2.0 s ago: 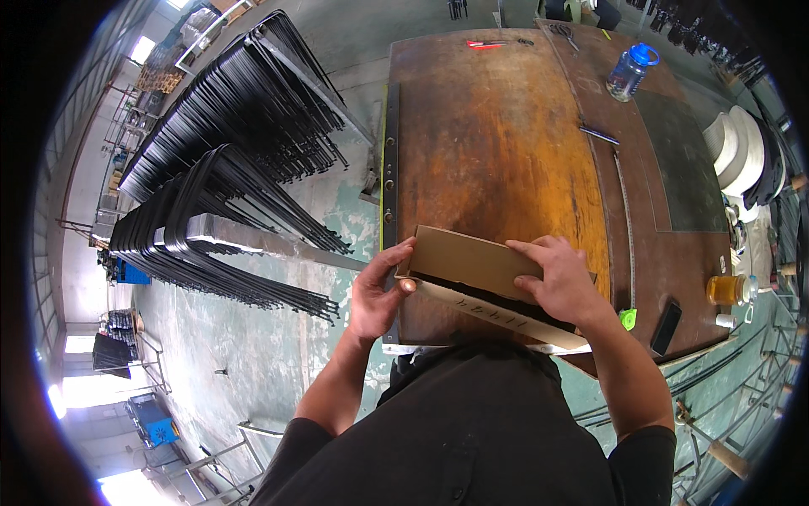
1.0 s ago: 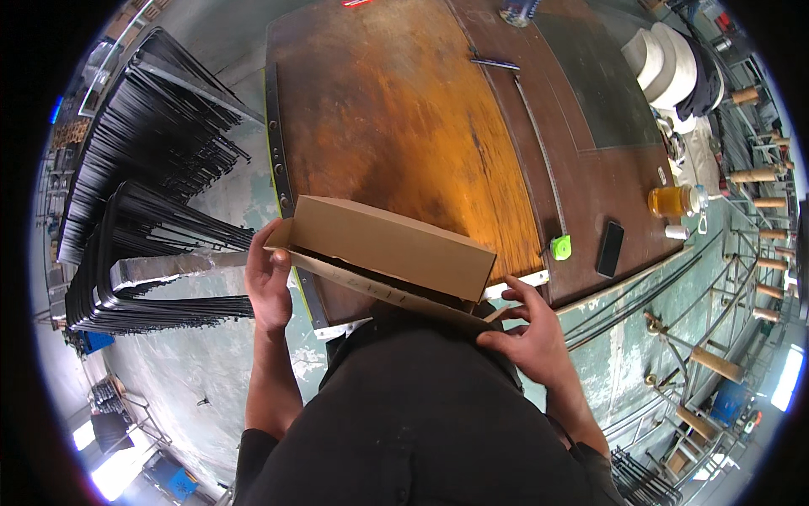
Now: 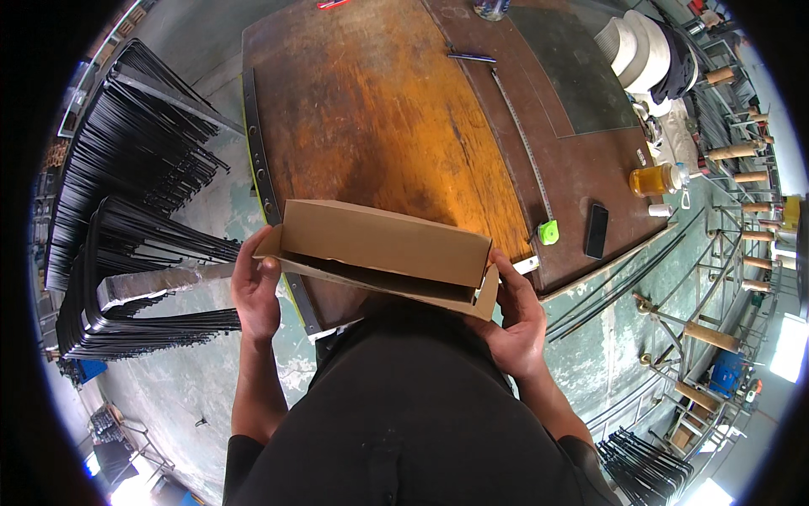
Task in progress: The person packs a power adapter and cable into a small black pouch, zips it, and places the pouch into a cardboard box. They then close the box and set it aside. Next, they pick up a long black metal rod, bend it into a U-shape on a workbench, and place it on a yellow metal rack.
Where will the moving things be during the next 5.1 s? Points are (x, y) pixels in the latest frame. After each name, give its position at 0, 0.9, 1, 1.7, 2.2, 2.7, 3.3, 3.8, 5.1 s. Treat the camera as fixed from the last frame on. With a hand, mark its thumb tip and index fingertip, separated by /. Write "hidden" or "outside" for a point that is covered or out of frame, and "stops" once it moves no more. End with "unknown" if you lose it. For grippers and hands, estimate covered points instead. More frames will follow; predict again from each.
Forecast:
brown cardboard box: (383, 254) (379, 254) (379, 254) (383, 247) (386, 238) (387, 230) (388, 237) (382, 223) (685, 266)
left hand: (271, 254)/(266, 228) (277, 257)/(269, 230) (277, 257)/(269, 230) (279, 236)/(274, 214) (286, 212)/(281, 197) (274, 196)/(282, 189) (292, 191)/(300, 185) (298, 176)/(301, 174) (641, 280)/(635, 228)
right hand: (466, 315)/(498, 254) (472, 312)/(493, 259) (474, 313)/(494, 258) (478, 287)/(495, 241) (484, 265)/(493, 232) (489, 255)/(498, 234) (484, 235)/(491, 214) (455, 247)/(471, 208) (679, 329)/(694, 300)

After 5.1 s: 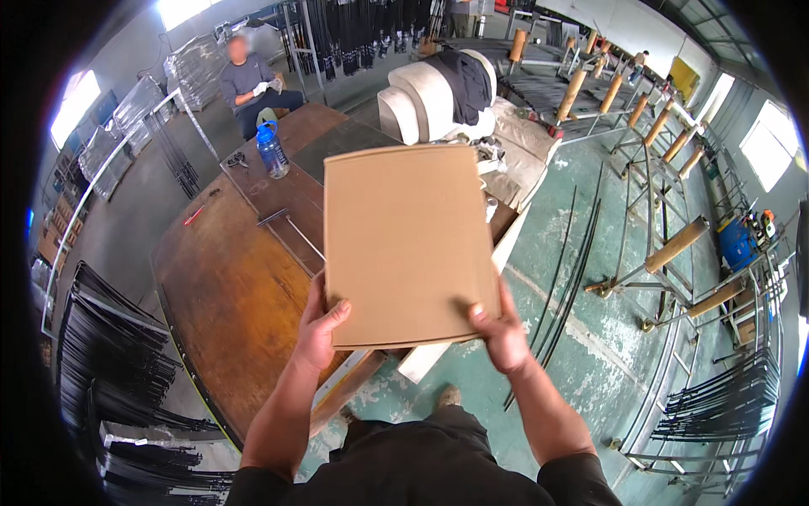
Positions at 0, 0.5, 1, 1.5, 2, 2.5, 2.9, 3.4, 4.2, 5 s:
brown cardboard box: (407, 247) (578, 149) (502, 135) (462, 143) (460, 150) stops
left hand: (341, 297)/(337, 263) (398, 304)/(397, 303) (430, 313)/(429, 316) (449, 341)/(444, 348) (451, 326)/(449, 331) (426, 367)/(422, 369) (428, 403)/(422, 399) (343, 453)/(339, 450) (295, 401)/(294, 402) (302, 396)/(300, 395)
right hand: (470, 301)/(496, 256) (614, 184)/(601, 181) (515, 147)/(518, 153) (466, 152)/(466, 159) (586, 191)/(585, 199) (655, 280)/(663, 281) (596, 141)/(594, 141) (408, 331)/(417, 317) (419, 293)/(440, 275) (415, 295)/(437, 275)

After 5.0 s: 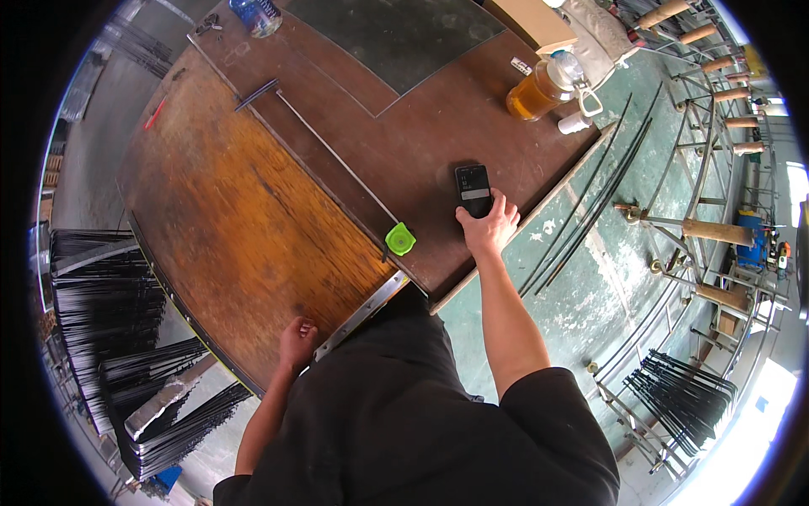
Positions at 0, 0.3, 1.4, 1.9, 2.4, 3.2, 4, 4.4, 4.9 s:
U-shaped black metal rod: hidden hidden hidden hidden hidden (163, 364) (242, 433) (220, 415) (247, 432)
left hand: (313, 327)/(310, 324) (309, 324)/(306, 321) (251, 383)/(252, 380) (158, 442)/(152, 441) (141, 431)/(133, 430) (162, 454)/(161, 453) (280, 466)/(282, 473) (262, 456)/(265, 457) (296, 444)/(291, 450)
right hand: (462, 212)/(494, 189) (461, 212)/(494, 189) (275, 330)/(248, 298) (276, 343)/(248, 307) (277, 339)/(248, 300) (175, 378)/(184, 361) (199, 396)/(198, 381) (175, 382)/(189, 385) (179, 402)/(180, 404)

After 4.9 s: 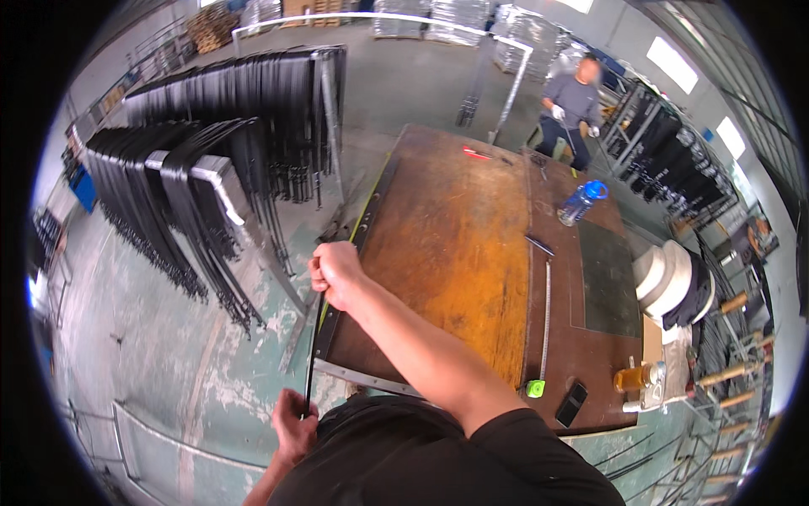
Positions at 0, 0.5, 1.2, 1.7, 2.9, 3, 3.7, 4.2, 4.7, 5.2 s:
U-shaped black metal rod: (311, 354) (340, 369) (343, 371) (369, 347) (393, 381) (393, 382) (395, 383) (391, 379) (404, 374) (440, 307)
left hand: (308, 410)/(299, 408) (303, 421)/(308, 412) (341, 434)/(353, 426) (327, 376)/(328, 363) (368, 378)/(367, 366) (367, 381)/(366, 369) (361, 382)/(366, 376) (343, 334)/(343, 325) (365, 293)/(355, 291) (397, 208)/(394, 234)
right hand: (312, 261)/(317, 263) (374, 271)/(380, 282) (337, 244)/(346, 263) (424, 246)/(416, 248) (413, 391)/(422, 379) (413, 393)/(423, 382) (413, 399)/(421, 387) (443, 362)/(461, 348) (472, 341)/(468, 343) (495, 305)/(496, 304)

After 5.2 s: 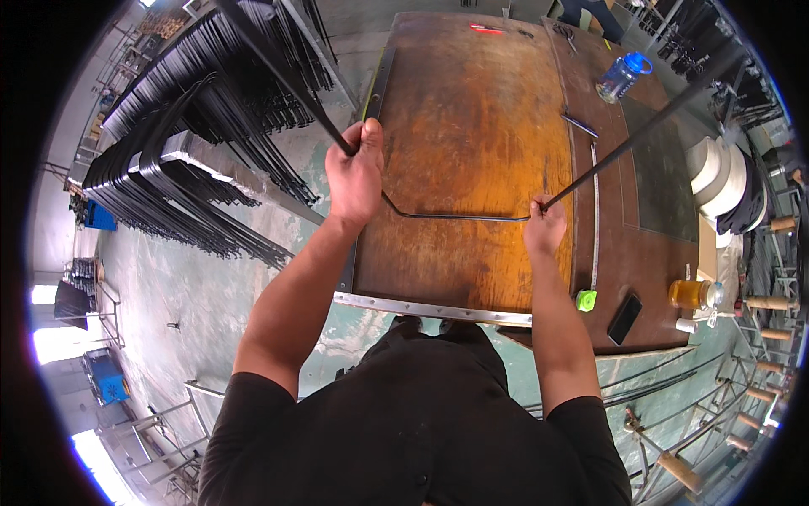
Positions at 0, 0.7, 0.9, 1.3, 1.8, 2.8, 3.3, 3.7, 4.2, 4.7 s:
U-shaped black metal rod: (463, 218) (456, 208) (450, 204) (455, 199) (451, 197) (456, 195) (416, 190) (399, 260) (399, 224) (425, 216)
left hand: (371, 113)/(377, 146) (380, 124)/(378, 156) (374, 134)/(375, 163) (366, 128)/(375, 147) (358, 127)/(367, 145) (380, 105)/(369, 129) (423, 73)/(449, 103) (262, 116)/(287, 168) (336, 86)/(330, 134) (300, 70)/(301, 122)
right hand: (535, 202)/(536, 201) (475, 191)/(487, 175) (471, 194)/(487, 172) (471, 196)/(490, 171) (471, 197)/(491, 172) (553, 158)/(548, 162) (406, 220)/(410, 196) (506, 107)/(551, 99) (547, 102)/(569, 101) (579, 88)/(563, 108)

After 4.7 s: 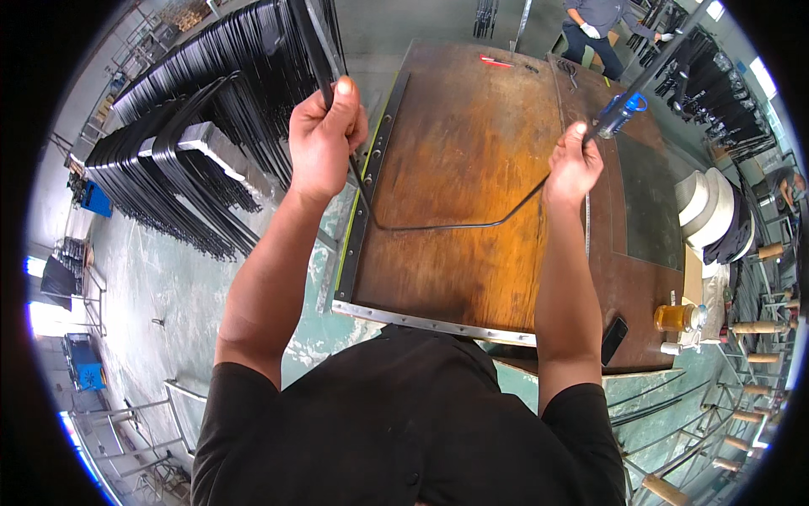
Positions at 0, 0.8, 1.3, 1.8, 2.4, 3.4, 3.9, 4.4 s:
U-shaped black metal rod: (439, 226) (463, 192) (456, 183) (450, 170) (476, 174) (435, 310) (419, 319) (421, 319)
left hand: (349, 81)/(342, 127) (400, 63)/(395, 100) (408, 56)/(407, 91) (376, 43)/(369, 79) (365, 56)/(367, 86) (390, 232)/(393, 221) (388, 319)/(389, 312) (391, 318)/(389, 316)
right hand: (579, 123)/(563, 140) (583, 179)/(584, 177) (472, 179)/(486, 165) (469, 186)/(489, 169) (499, 198)/(514, 194) (501, 253)/(508, 247) (442, 338)/(442, 319) (443, 337)/(443, 320)

